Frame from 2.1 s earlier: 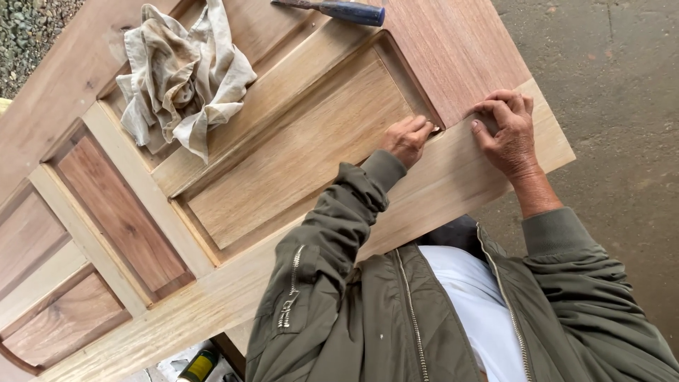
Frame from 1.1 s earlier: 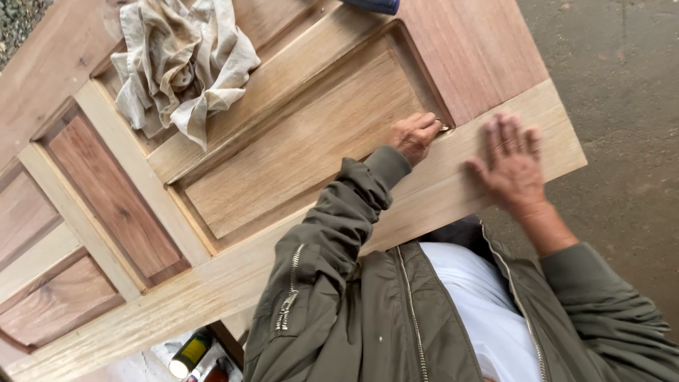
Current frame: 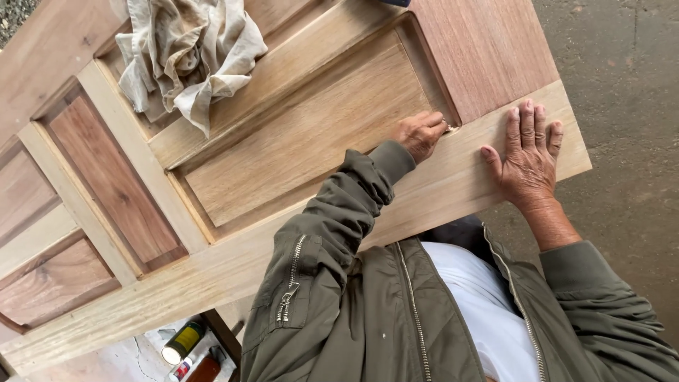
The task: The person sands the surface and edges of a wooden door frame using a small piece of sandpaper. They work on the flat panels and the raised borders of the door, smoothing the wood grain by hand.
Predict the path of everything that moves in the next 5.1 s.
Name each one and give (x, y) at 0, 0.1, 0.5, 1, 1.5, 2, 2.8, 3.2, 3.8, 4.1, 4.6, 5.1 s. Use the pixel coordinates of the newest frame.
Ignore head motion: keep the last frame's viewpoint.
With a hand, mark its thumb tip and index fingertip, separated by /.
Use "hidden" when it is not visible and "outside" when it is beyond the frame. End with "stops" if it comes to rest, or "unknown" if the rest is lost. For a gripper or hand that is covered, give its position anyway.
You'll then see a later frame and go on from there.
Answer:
small folded piece of sandpaper: (451, 128) (430, 131) (444, 139) (435, 99) (435, 95) (433, 92) (448, 113) (443, 113) (436, 115) (433, 106) (428, 91) (440, 109)
left hand: (438, 124)/(436, 135) (414, 135)/(431, 132) (452, 155)/(450, 135) (364, 168)/(360, 156) (363, 170)/(361, 160) (364, 173)/(359, 163) stops
right hand: (485, 149)/(515, 110) (485, 148)/(516, 108) (443, 130)/(439, 135) (439, 102)/(449, 98) (440, 95)/(448, 95) (435, 92)/(445, 93) (454, 107)/(460, 111) (446, 100)/(448, 109) (445, 107)/(452, 115) (446, 108)/(453, 109) (436, 80)/(442, 94) (440, 106)/(449, 104)

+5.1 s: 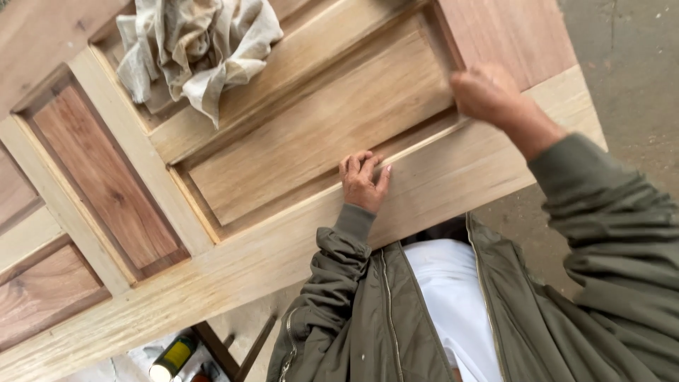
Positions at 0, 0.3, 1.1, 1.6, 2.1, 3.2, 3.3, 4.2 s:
small folded piece of sandpaper: (464, 100) (474, 111) (462, 114) (461, 113) (445, 118) (404, 145) (378, 157) hidden
left hand: (388, 167)/(380, 160) (445, 155)/(439, 140) (456, 128)/(456, 111) (447, 120)/(455, 110) (437, 130)/(445, 118) (393, 151)/(405, 145) (368, 166)/(379, 156) (376, 141)/(371, 124)
right hand: (456, 100)/(464, 98) (469, 122)/(474, 121) (494, 131)/(491, 123) (494, 132)/(493, 124) (496, 132)/(493, 124) (492, 132)/(489, 127) (493, 132)/(490, 126) (446, 89)/(452, 88)

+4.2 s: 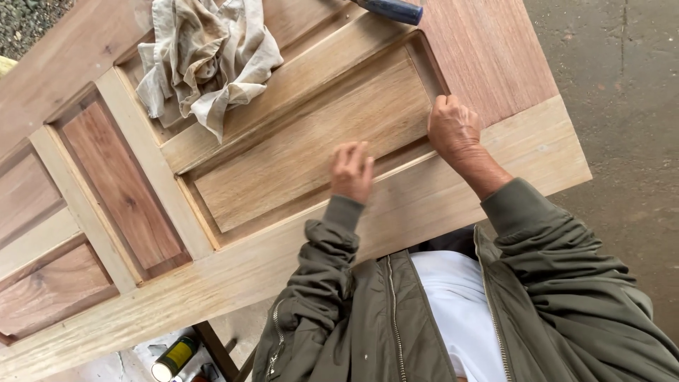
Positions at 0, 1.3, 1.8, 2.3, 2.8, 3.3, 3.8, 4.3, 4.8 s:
small folded piece of sandpaper: hidden (439, 105) (441, 111) (438, 107) (438, 105) (440, 108) (438, 104) (446, 121) (430, 149)
left hand: (369, 159)/(365, 143) (340, 167)/(316, 145) (341, 166)/(316, 146) (341, 166)/(316, 146) (341, 166)/(315, 145) (341, 168)/(315, 147) (341, 166)/(315, 145) (349, 166)/(317, 143) (341, 199)/(310, 196)
right hand: (436, 113)/(442, 111) (439, 111)/(446, 113) (442, 114)/(447, 123) (439, 109)/(448, 117) (439, 112)/(446, 113) (439, 114)/(448, 116) (436, 108)/(443, 115) (448, 128)/(455, 126) (436, 141)/(447, 142)

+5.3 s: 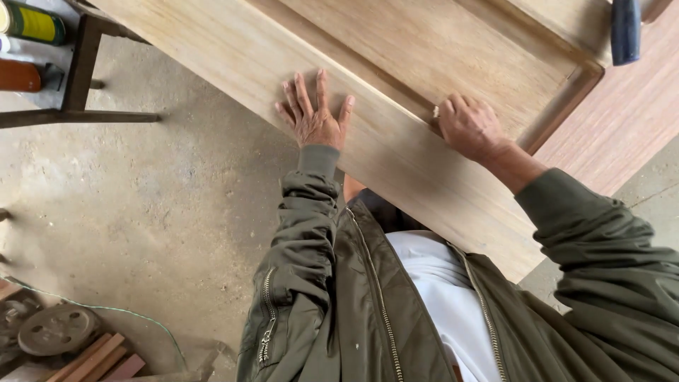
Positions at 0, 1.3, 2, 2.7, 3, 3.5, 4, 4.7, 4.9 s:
small folded piece of sandpaper: (436, 112) (488, 146) (443, 113) (495, 147) (492, 149) (483, 142) (475, 139) (439, 113) (472, 137)
left hand: (350, 99)/(320, 71) (334, 102)/(308, 78) stops
right hand: (443, 114)/(449, 117) (493, 148)/(501, 156) (449, 116)/(455, 120) (496, 154)/(506, 148) (495, 156)/(496, 157) (494, 153)/(486, 143) (484, 150)/(476, 140) (449, 123)/(438, 114) (483, 146)/(473, 134)

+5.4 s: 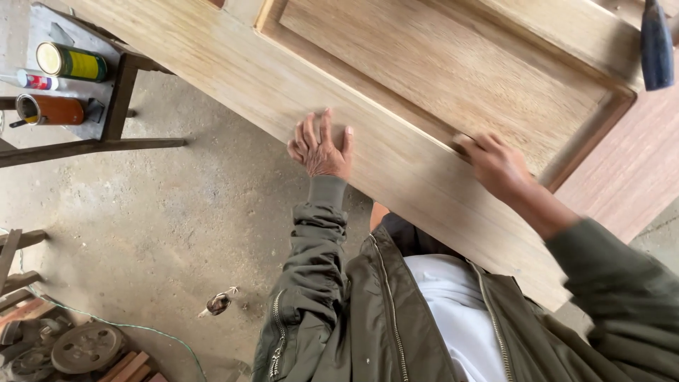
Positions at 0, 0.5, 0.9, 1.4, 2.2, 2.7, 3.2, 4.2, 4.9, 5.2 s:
small folded piece of sandpaper: (459, 142) (353, 82) (339, 74) (343, 77) (427, 131) (283, 40) (404, 118) (290, 50) (394, 110) (476, 152)
left hand: (348, 130)/(328, 111) (347, 131)/(319, 108) (351, 139)/(326, 113) (346, 134)/(319, 109) (320, 112)/(293, 99) (320, 114)/(290, 101) (313, 110)/(290, 97) (323, 115)/(292, 100) (315, 108)/(293, 97) (316, 108)/(294, 96)
right hand: (471, 152)/(461, 143) (364, 98)/(354, 84) (344, 88)/(341, 78) (352, 95)/(342, 77) (446, 125)/(427, 126) (290, 49)/(290, 48) (416, 124)/(399, 120) (302, 53)/(300, 58) (411, 121)/(396, 115) (492, 160)/(478, 154)

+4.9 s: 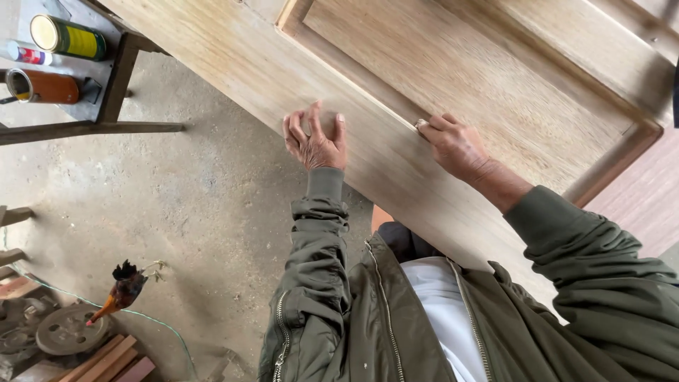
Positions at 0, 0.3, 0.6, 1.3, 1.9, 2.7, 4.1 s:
small folded piece of sandpaper: (420, 125) (501, 174) (408, 111) (484, 163) (497, 171) (508, 199) (514, 173)
right hand: (437, 137)/(423, 131) (516, 183)/(503, 176) (420, 125)/(407, 112) (509, 169)/(484, 160) (506, 177)/(501, 171) (508, 213)/(514, 201) (526, 184)/(533, 189)

